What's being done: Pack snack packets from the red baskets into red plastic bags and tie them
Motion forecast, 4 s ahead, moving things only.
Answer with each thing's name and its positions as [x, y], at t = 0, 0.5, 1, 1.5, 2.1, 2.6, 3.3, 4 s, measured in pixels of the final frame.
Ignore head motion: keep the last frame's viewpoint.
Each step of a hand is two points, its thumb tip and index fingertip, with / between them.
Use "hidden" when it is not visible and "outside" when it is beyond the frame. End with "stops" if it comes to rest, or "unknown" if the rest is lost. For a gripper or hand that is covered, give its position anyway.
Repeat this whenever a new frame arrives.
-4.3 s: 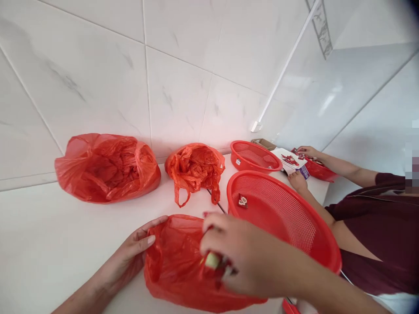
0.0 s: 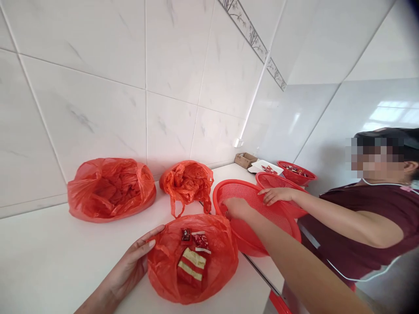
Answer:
red plastic bag: [192, 259] [196, 259] [193, 268] [198, 272] [189, 301] outside [145, 265] [149, 260]
small red snack packet: [225, 210] [230, 194] [194, 251] [197, 264] hidden hidden hidden hidden
left hand: [157, 239]/[166, 226] [157, 241]/[166, 228] [152, 249]/[158, 231] [140, 241]/[148, 232] [101, 260]/[107, 262] [97, 210]/[94, 204] [153, 215]/[162, 208] [148, 208]/[145, 216]
right hand: [224, 208]/[224, 204] [226, 201]/[224, 198] [230, 240]/[235, 224] [242, 229]/[244, 238] [263, 238]/[266, 244] [232, 208]/[214, 221] [161, 189]/[155, 202] [161, 205]/[153, 198]

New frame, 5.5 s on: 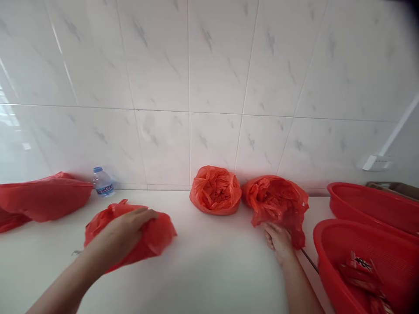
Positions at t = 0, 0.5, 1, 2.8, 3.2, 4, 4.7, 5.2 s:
red plastic bag: [143, 235] [133, 235] stops
red plastic bag: hidden hidden hidden [265, 269] [253, 285] [258, 254] [248, 253] [263, 280]
red bag stuffed with spare bags: [276, 199] [277, 198] [274, 198] [264, 202] stops
left hand: [143, 227]/[158, 221] [261, 212]/[270, 212] [287, 204]/[285, 198] [236, 278]/[234, 283] [258, 272]/[260, 254] [234, 246]/[232, 247] unknown

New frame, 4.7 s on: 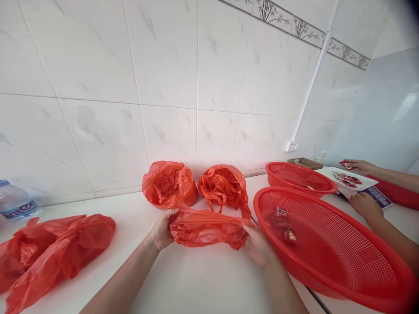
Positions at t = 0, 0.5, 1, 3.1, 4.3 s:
red plastic bag: [208, 229] [219, 244] [210, 253] [225, 254] [227, 254]
handful of red snack packets: [282, 223] [282, 223] [282, 223] hidden [225, 255]
right hand: [238, 225]/[236, 226] [240, 220]/[236, 223] [227, 248]/[219, 239] unknown

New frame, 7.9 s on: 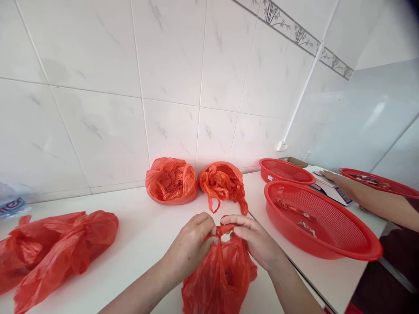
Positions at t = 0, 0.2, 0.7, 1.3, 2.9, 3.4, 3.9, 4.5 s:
red plastic bag: [219, 276] [225, 272] [231, 274] [52, 275] hidden hidden [79, 275] [79, 275]
red plastic bag: hidden hidden hidden hidden [235, 188] hidden hidden [234, 222]
crumpled red plastic bag: hidden hidden hidden hidden hidden hidden [218, 212] [203, 205]
left hand: [210, 239]/[214, 242] [191, 288]/[194, 293] [219, 301]/[233, 259] [25, 284]/[60, 267] [218, 201]/[217, 189] [219, 198]/[213, 186] [211, 210]/[210, 198] [220, 225]/[216, 209]
right hand: [231, 228]/[222, 221] [240, 223]/[234, 222] [245, 226]/[243, 225] [238, 231]/[236, 231] [241, 184]/[241, 182] unknown

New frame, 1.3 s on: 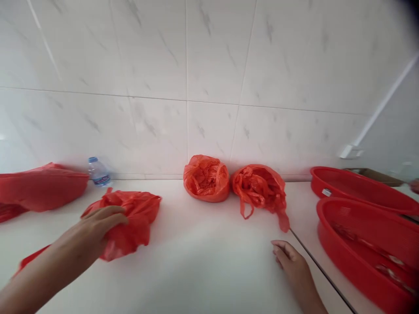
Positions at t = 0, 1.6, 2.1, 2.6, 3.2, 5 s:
red plastic bag: [121, 234] hidden hidden [136, 240] stops
red plastic bag: hidden [275, 196] hidden hidden [270, 235] [286, 281]
crumpled red plastic bag: hidden hidden hidden [252, 219] [236, 207] [238, 206]
red bag stuffed with spare bags: [259, 188] [256, 182] [253, 181] [261, 184] stops
left hand: [108, 234]/[126, 229] [252, 207]/[251, 193] [253, 204]/[247, 190] [244, 215]/[244, 202] [253, 234]/[249, 215] unknown
right hand: [275, 247]/[272, 246] [283, 193]/[283, 191] unknown

